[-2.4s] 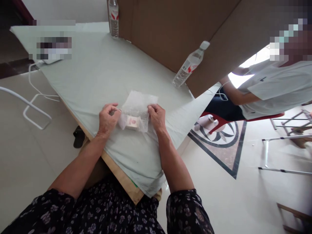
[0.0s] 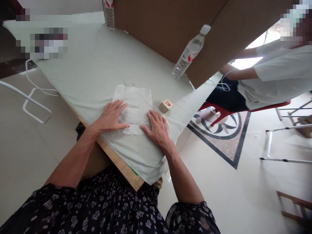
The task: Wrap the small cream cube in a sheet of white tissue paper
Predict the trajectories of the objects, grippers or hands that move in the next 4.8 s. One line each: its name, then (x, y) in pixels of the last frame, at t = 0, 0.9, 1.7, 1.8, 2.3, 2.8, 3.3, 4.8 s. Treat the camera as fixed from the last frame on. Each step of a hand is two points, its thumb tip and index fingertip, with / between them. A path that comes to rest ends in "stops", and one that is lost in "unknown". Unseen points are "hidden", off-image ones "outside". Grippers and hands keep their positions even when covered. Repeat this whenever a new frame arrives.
small cream cube with red print: (166, 106) (166, 106) (133, 113) (132, 113) (132, 113) (132, 113) (133, 111) (132, 114)
white tissue paper sheet: (133, 109) (133, 109) (133, 109) (133, 109) (133, 109) (133, 105) (133, 102) (133, 102)
left hand: (127, 125)/(127, 105) (126, 129)/(124, 106) (126, 130)/(126, 106) (126, 130)/(125, 106) (122, 132)/(121, 111) (126, 124)/(127, 119) (129, 110)/(127, 112) (130, 110)/(127, 113)
right hand: (141, 125)/(145, 113) (163, 108)/(172, 98) (133, 119)/(128, 107) (132, 119)/(128, 107) (137, 131)/(136, 119) (138, 121)/(136, 123) (134, 110)/(137, 112) (136, 116)/(132, 115)

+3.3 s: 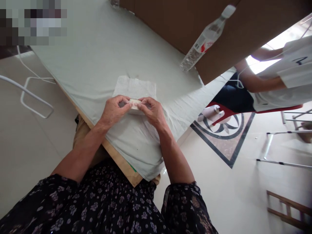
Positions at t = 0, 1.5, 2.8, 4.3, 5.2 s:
white tissue paper sheet: (136, 95) (136, 95) (136, 94) (144, 99) (141, 96)
left hand: (132, 104)/(128, 106) (132, 104)/(129, 107) (121, 106)/(117, 108) (133, 108)/(137, 109) (134, 109)/(139, 105)
right hand: (137, 104)/(140, 106) (139, 111)/(134, 109) (131, 109)/(130, 106) (146, 108)/(156, 96) (137, 103)/(145, 90)

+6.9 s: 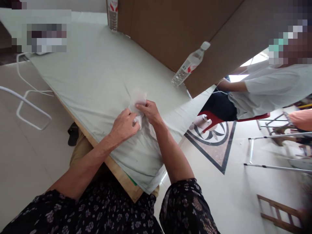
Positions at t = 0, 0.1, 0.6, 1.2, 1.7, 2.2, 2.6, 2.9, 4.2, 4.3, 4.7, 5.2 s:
small cream cube with red print: hidden hidden (135, 126) (135, 121) (135, 120) (133, 122) (133, 123) (133, 123) (133, 121) (133, 118) (134, 117) (132, 116)
white tissue paper sheet: (138, 107) (139, 114) (135, 123) (135, 117) (135, 115) (134, 116) (134, 116) (134, 116) (133, 119) (134, 117) (134, 115) (132, 114)
left hand: (135, 121)/(136, 118) (135, 121)/(136, 117) (136, 122)/(136, 111) (134, 120)/(137, 110) (136, 116)/(135, 103) (133, 118)/(133, 104) (133, 118)/(133, 105) (133, 118)/(133, 105) (131, 110)/(133, 114) (127, 108)/(130, 111) (128, 120)/(131, 103) (127, 120)/(130, 103)
right hand: (135, 105)/(138, 107) (136, 107)/(138, 108) (139, 129)/(131, 120) (138, 114)/(135, 115) (138, 116)/(139, 105) (135, 118)/(138, 107) (139, 113)/(139, 107) (137, 110)/(137, 107) (130, 125)/(134, 107) (132, 122)/(134, 106) (131, 124)/(141, 103) (131, 121)/(136, 105)

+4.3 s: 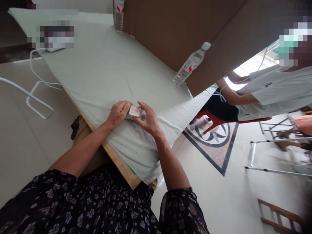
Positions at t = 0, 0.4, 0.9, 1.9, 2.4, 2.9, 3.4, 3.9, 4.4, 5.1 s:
small cream cube with red print: (134, 112) (135, 111) (133, 110) (130, 110) (126, 114) (130, 117) (133, 114) stops
white tissue paper sheet: (135, 112) (135, 111) (133, 110) (134, 108) (136, 103) (133, 107) (137, 109) (135, 110) (135, 103) (134, 110)
left hand: (129, 103)/(132, 107) (129, 115)/(133, 99) (128, 115)/(131, 100) (129, 115)/(132, 98) (132, 111)/(134, 103) (127, 110)/(131, 100) (128, 109)/(127, 108) (129, 106)/(128, 107) (117, 97)/(117, 98) (118, 103)/(115, 113)
right hand: (133, 117)/(135, 102) (132, 119)/(142, 100) (131, 116)/(137, 101) (136, 99)/(136, 103) (147, 76)/(144, 80) (138, 105)/(140, 104) (146, 106)/(146, 110) (143, 94)/(143, 101) (154, 94)/(153, 96) (140, 125)/(137, 130)

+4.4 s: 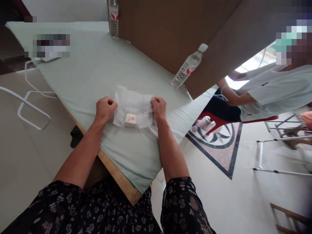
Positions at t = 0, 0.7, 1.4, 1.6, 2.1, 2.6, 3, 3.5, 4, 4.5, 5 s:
small cream cube with red print: (131, 120) (131, 120) (164, 114) (166, 114) (165, 113) (165, 113) (130, 118) (129, 117) (130, 119) (130, 119) (133, 118)
white tissue paper sheet: (133, 109) (131, 118) (131, 115) (131, 115) (131, 115) (131, 115) (131, 115) (131, 115) (131, 115) (131, 110) (132, 107)
left hand: (114, 104)/(114, 104) (115, 111)/(112, 120) (125, 126)/(122, 114) (125, 125)/(123, 113) (126, 123)/(126, 111) (128, 129)/(128, 110) (127, 131)/(126, 107) (126, 132)/(124, 107) (115, 143)/(119, 125) (127, 125)/(126, 126) (132, 116)/(128, 118)
right hand: (152, 98)/(151, 100) (137, 133)/(135, 138) (162, 115)/(167, 107) (157, 115)/(162, 105) (129, 124)/(131, 113) (163, 116)/(169, 111) (132, 121)/(133, 113) (130, 123)/(130, 113) (132, 141)/(130, 129) (137, 125)/(136, 127) (136, 115)/(136, 117)

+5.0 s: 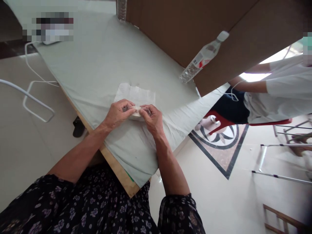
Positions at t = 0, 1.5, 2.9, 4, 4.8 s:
white tissue paper sheet: (136, 100) (133, 102) (143, 105) (138, 100) (140, 102)
left hand: (136, 109)/(131, 112) (117, 109)/(111, 106) (135, 112)/(136, 113) (136, 114)/(138, 105) (138, 115)/(139, 112)
right hand: (140, 109)/(140, 111) (133, 113)/(131, 113) (147, 112)/(158, 106) (140, 117)/(139, 101) (147, 107)/(144, 103)

